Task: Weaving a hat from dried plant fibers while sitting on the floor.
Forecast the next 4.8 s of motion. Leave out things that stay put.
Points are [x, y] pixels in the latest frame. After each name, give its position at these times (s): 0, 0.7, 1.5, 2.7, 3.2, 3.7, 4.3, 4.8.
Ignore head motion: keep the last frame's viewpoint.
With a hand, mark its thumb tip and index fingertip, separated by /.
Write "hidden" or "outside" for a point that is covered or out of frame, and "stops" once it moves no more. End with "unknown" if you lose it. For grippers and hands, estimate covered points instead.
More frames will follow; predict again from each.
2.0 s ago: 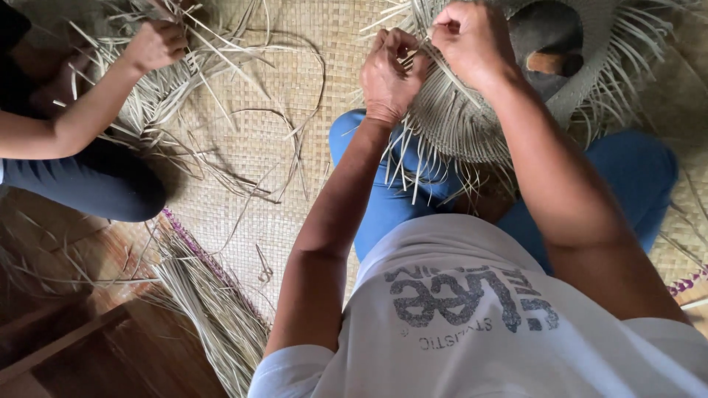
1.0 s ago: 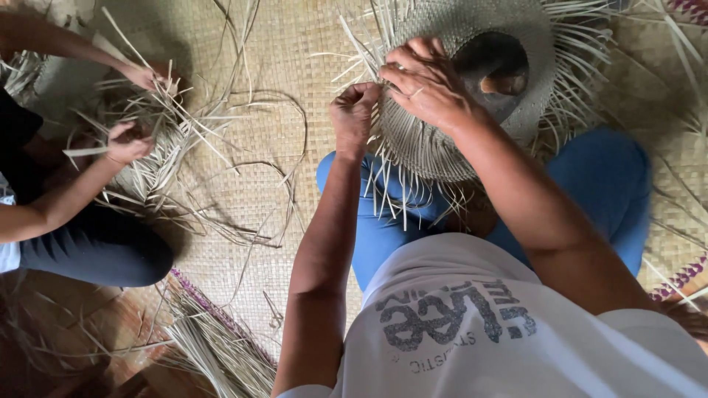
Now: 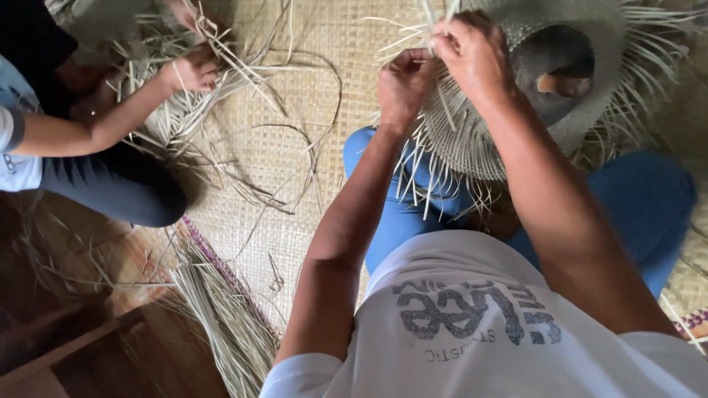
partly woven straw hat on a mold: [525, 77] [533, 68] [516, 62] [528, 76] [518, 73] [519, 63] [512, 65] [516, 68]
left hand: [431, 65]/[431, 58] [441, 65]/[438, 62] [434, 53]/[435, 70] [440, 98]/[435, 108] [433, 99]/[431, 94] [432, 100]/[431, 95] [419, 100]/[423, 101] [422, 106]/[420, 105]
right hand: [438, 38]/[439, 29] [438, 29]/[430, 28] [497, 101]/[510, 89] [551, 91]/[546, 98] [434, 95]/[431, 90] [430, 124]/[428, 107] [438, 112]/[436, 107] [443, 82]/[438, 90]

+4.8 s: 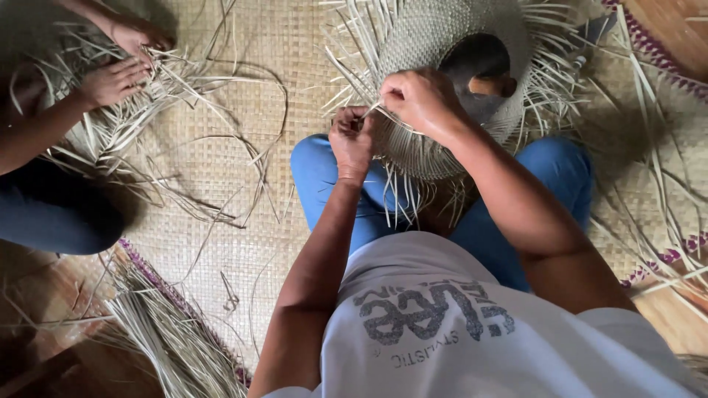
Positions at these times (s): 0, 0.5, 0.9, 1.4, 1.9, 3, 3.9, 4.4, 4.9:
left hand: [372, 117]/[370, 116] [367, 114]/[372, 112] [364, 111]/[366, 109] [364, 111]/[363, 107] [368, 109]/[367, 109] [371, 106]/[370, 101] [374, 105]/[370, 97] [372, 89]/[373, 96] [354, 102]/[357, 102]
right hand: [390, 94]/[387, 101] [398, 73]/[406, 82] [388, 112]/[380, 86] [367, 102]/[378, 109] [356, 83]/[355, 85] [376, 88]/[374, 87] [376, 100]/[370, 85] [363, 122]/[362, 115] [383, 107]/[378, 110]

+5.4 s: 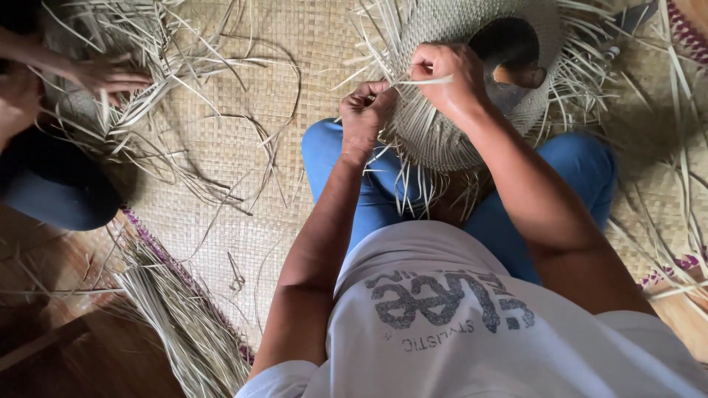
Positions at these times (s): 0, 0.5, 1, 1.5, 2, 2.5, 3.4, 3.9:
right hand: [424, 65]/[418, 73] [387, 73]/[394, 69] [394, 86]/[395, 88] [386, 61]/[388, 62] [403, 71]/[409, 69] [401, 93]/[395, 89] [405, 106]/[399, 107] [397, 84]/[397, 73]

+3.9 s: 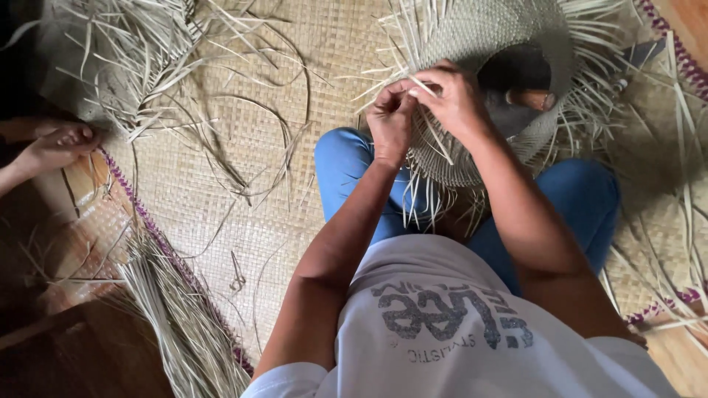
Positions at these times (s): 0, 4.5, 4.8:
partly woven straw hat on a mold: [492, 86] [507, 98] [503, 96]
left hand: [413, 96]/[414, 86] [421, 83]/[425, 77] [416, 81]/[423, 79]
right hand: [414, 90]/[415, 79] [427, 70]/[430, 61] [423, 96]/[429, 102]

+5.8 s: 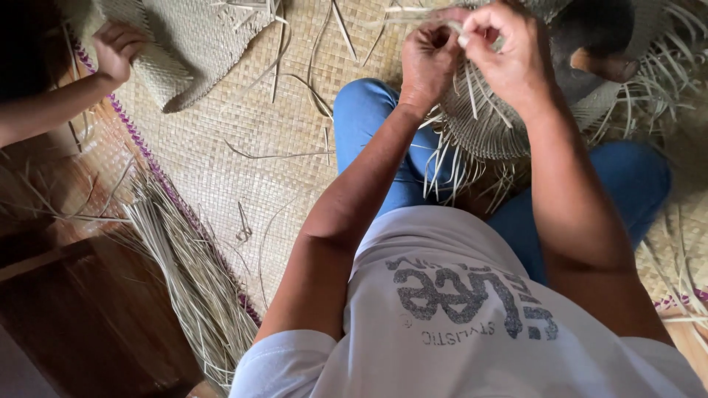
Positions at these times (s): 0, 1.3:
partly woven straw hat on a mold: [553, 57] [540, 68]
left hand: [465, 34]/[466, 20] [456, 33]/[456, 31]
right hand: [466, 35]/[466, 34] [487, 19]/[495, 27]

